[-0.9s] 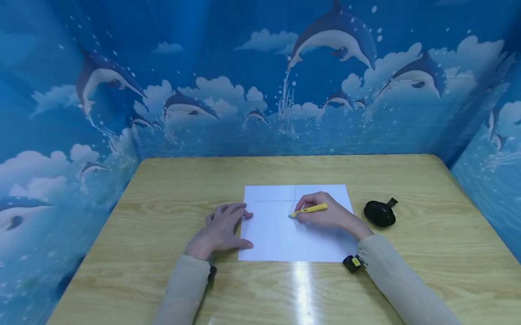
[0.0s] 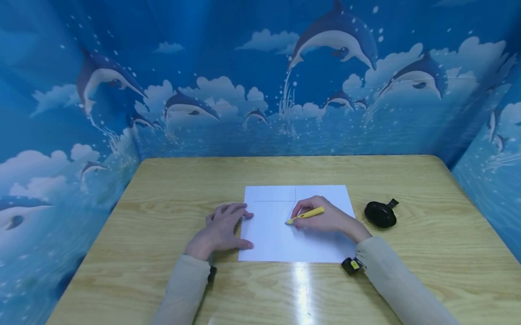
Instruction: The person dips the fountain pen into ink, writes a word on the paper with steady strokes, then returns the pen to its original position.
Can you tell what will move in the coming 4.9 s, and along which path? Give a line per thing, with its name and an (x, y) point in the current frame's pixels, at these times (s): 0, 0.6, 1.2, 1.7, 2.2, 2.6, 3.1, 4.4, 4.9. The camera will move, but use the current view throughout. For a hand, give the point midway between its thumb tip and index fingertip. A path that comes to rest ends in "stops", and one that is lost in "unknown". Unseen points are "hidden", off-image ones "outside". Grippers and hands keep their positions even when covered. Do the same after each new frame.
yellow fountain pen: (306, 215) (304, 218) (299, 222) (296, 225) (292, 227) (289, 230) (284, 235) (317, 201) (316, 201)
right hand: (292, 223) (290, 226) (286, 231) (283, 234) (280, 237) (276, 241) (271, 246) (302, 204) (304, 202)

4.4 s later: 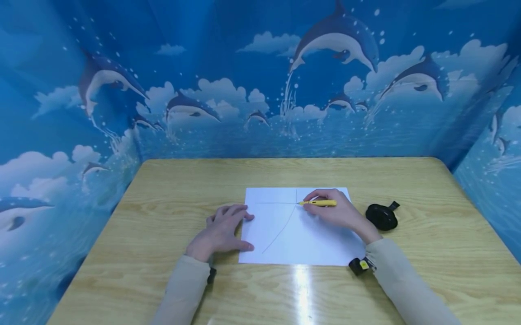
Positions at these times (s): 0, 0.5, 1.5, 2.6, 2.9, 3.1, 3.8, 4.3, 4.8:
yellow fountain pen: (318, 203) (317, 203) (317, 202) (320, 207) (322, 208) (322, 209) (324, 212) (327, 215) (331, 220)
right hand: (303, 205) (305, 204) (304, 204) (306, 209) (308, 211) (308, 212) (310, 215) (313, 218) (317, 223)

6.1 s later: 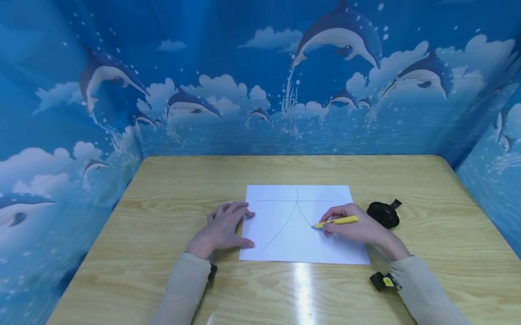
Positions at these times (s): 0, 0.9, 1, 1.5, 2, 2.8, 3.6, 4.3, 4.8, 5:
yellow fountain pen: (337, 222) (341, 227) (342, 227) (344, 229) (346, 231) (351, 235) (355, 238) stops
right hand: (322, 226) (327, 231) (328, 231) (329, 233) (332, 237) (337, 241) (340, 246) stops

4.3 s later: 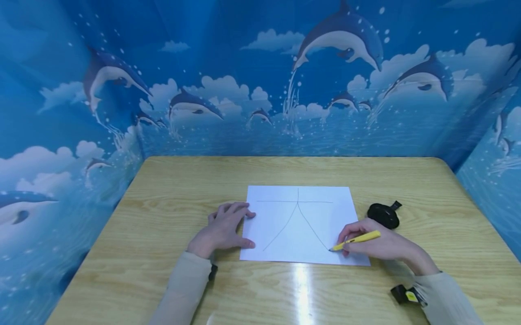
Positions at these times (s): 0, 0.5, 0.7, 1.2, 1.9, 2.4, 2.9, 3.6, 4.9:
yellow fountain pen: (357, 240) (357, 240) (357, 239) (361, 233) (375, 225) (376, 231) (386, 230) (400, 224) (408, 226)
right hand: (341, 247) (341, 247) (341, 247) (344, 235) (359, 225) (374, 226) (384, 227) (400, 218) (402, 218)

